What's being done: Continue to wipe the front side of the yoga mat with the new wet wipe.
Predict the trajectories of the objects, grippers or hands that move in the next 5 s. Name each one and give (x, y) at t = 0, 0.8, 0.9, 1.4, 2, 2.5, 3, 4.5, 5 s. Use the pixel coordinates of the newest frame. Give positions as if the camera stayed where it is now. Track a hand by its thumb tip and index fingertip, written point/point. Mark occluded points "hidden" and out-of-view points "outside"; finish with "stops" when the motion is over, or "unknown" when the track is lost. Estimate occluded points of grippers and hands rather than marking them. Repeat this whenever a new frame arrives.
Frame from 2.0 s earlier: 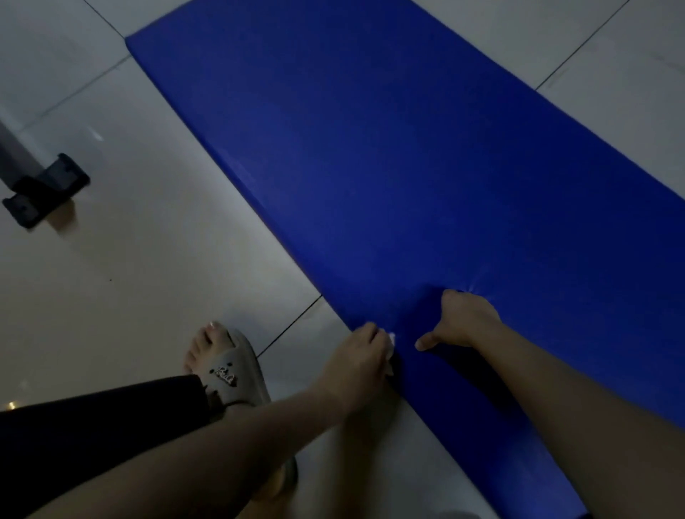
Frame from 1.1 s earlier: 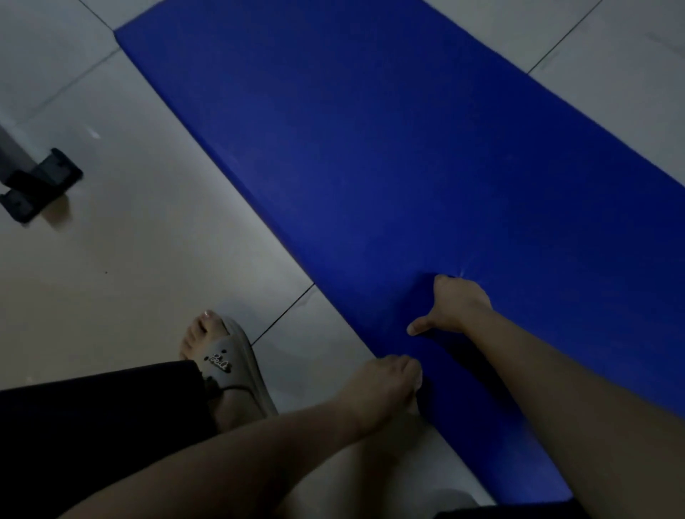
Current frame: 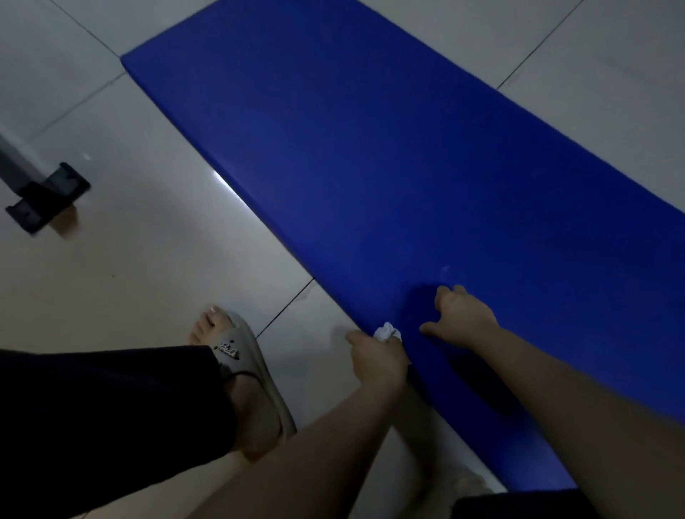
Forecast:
blue yoga mat: (433, 209) (440, 159) (431, 156) (388, 161) stops
white wet wipe: (386, 333) (342, 199) (331, 201) (289, 231) (317, 241) (299, 222) (347, 282) (376, 297) (324, 260)
left hand: (388, 327)/(373, 334) (348, 193)/(347, 192) (336, 193)/(335, 194) (299, 233)/(277, 240) (312, 249)/(311, 255) (301, 217)/(293, 212) (362, 294)/(347, 291) (383, 290)/(369, 297) (328, 249)/(311, 260)
right hand: (420, 326)/(442, 303) (398, 296)/(423, 235) (386, 293)/(410, 231) (397, 314)/(421, 281) (394, 314)/(420, 281) (395, 315)/(420, 287) (394, 315)/(420, 287) (395, 315)/(422, 286) (400, 320)/(421, 280)

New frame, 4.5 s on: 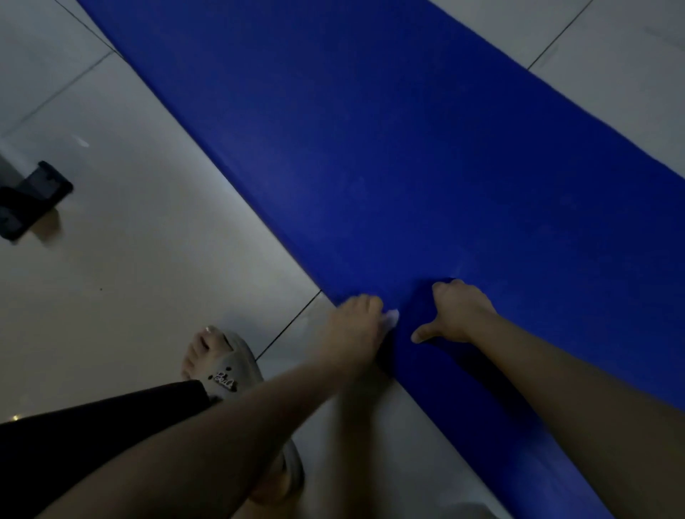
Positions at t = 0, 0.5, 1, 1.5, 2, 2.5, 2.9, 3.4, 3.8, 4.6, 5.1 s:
blue yoga mat: (401, 155) (401, 155) (401, 155) (401, 155) (420, 152) (371, 103) (375, 108) stops
white wet wipe: (390, 319) (331, 276) (392, 343) (401, 355) (452, 334) (323, 204) (334, 243) (345, 253) (416, 340) (407, 342) (334, 232)
left hand: (398, 311)/(382, 318) (336, 263)/(316, 276) (401, 326)/(383, 331) (393, 345)/(383, 353) (438, 321)/(424, 323) (312, 188)/(303, 192) (320, 227)/(313, 236) (335, 246)/(339, 243) (421, 328)/(412, 328) (410, 336)/(409, 332) (335, 222)/(325, 225)
right hand: (411, 339)/(441, 305) (416, 345)/(439, 296) (417, 341)/(440, 296) (452, 391)/(480, 372) (476, 426)/(512, 393) (402, 365)/(431, 287) (429, 327)/(442, 315) (433, 352)/(470, 273) (442, 369)/(466, 274) stops

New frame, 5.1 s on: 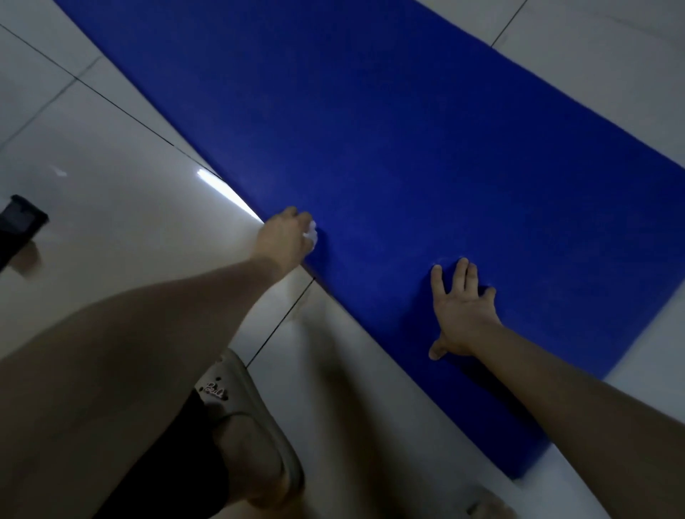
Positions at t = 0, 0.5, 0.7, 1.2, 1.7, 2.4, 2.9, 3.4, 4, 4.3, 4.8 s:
blue yoga mat: (337, 109) (337, 109) (337, 109) (337, 109) (337, 109) (337, 109) (329, 103) (305, 88) (307, 96) (313, 100) (314, 101)
white wet wipe: (310, 234) (412, 352) (364, 298) (355, 273) (327, 244) (393, 326) (378, 279) (306, 259) (346, 279) (342, 301) (368, 316)
left hand: (309, 225)/(301, 228) (413, 346)/(412, 342) (365, 290)/(361, 286) (353, 265)/(347, 271) (325, 232)/(316, 238) (387, 325)/(374, 315) (386, 276)/(375, 284) (298, 266)/(284, 266) (348, 273)/(335, 277) (343, 296)/(333, 307) (370, 309)/(364, 320)
right hand: (427, 358)/(440, 262) (427, 356)/(441, 263) (426, 356)/(440, 262) (427, 358)/(440, 262) (428, 357)/(441, 262) (437, 347)/(471, 278) (525, 327)/(591, 330) (429, 339)/(455, 299) (427, 341)/(452, 294) (428, 342)/(453, 298) (427, 342)/(453, 302)

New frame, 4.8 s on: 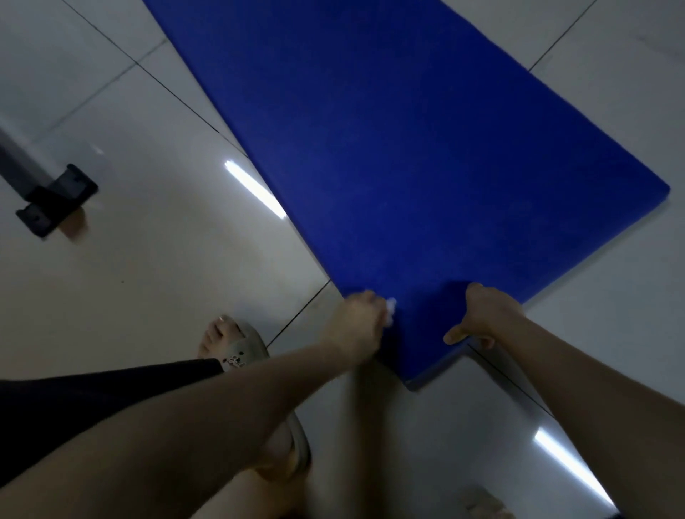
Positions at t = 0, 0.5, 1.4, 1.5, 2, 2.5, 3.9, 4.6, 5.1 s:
blue yoga mat: (359, 102) (363, 105) (365, 106) (366, 106) (367, 109) (368, 106) (314, 13) outside outside
white wet wipe: (390, 310) (332, 242) (343, 244) (342, 246) (447, 378) (376, 294) (643, 256) hidden hidden
left hand: (393, 304)/(385, 314) (331, 240)/(324, 249) (336, 252)/(333, 245) (338, 256)/(335, 251) (435, 389)/(437, 372) (377, 296)/(373, 299) (477, 218)/(452, 204) unknown
right hand: (444, 343)/(473, 307) (445, 343)/(474, 308) (445, 343)/(474, 311) (445, 342)/(473, 309) (445, 342)/(473, 309) (446, 343)/(473, 311) outside/(614, 241) unknown

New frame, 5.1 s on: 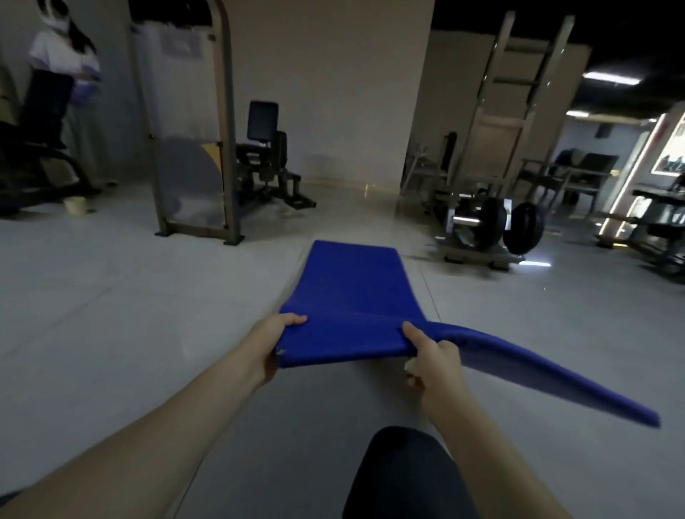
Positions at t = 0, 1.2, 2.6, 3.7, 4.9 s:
blue yoga mat: (353, 300) (354, 340) (357, 348) (336, 334) (342, 336)
white wet wipe: (411, 367) (278, 387) (269, 392) (363, 409) (364, 413)
left hand: (307, 324)/(310, 323) (289, 378)/(293, 379) (278, 399)/(279, 397) (250, 362)/(238, 356) (293, 388)/(285, 386)
right hand: (404, 324)/(410, 346) (292, 411)/(278, 369) (271, 396)/(276, 402) (359, 397)/(368, 418) (361, 410)/(368, 422)

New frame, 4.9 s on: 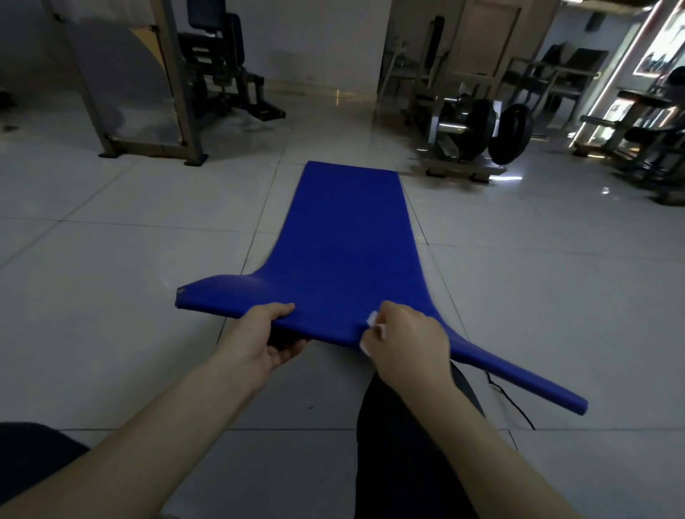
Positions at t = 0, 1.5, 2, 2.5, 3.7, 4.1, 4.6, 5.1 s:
blue yoga mat: (345, 251) (334, 250) (351, 249) (367, 251) stops
white wet wipe: (375, 325) (371, 328) (373, 335) (328, 328) (443, 350) (425, 344) (407, 339) (485, 380)
left hand: (298, 307)/(288, 307) (284, 286)/(271, 305) (318, 315)/(298, 339) (324, 313)/(305, 335) (356, 318)/(346, 340) (353, 322)/(344, 343) (358, 322)/(349, 343) (360, 322)/(350, 344)
right hand: (371, 322)/(379, 333) (375, 319)/(383, 327) (372, 334)/(385, 332) (339, 315)/(346, 323) (444, 342)/(458, 346) (430, 338)/(440, 339) (417, 329)/(425, 334) (490, 370)/(503, 378)

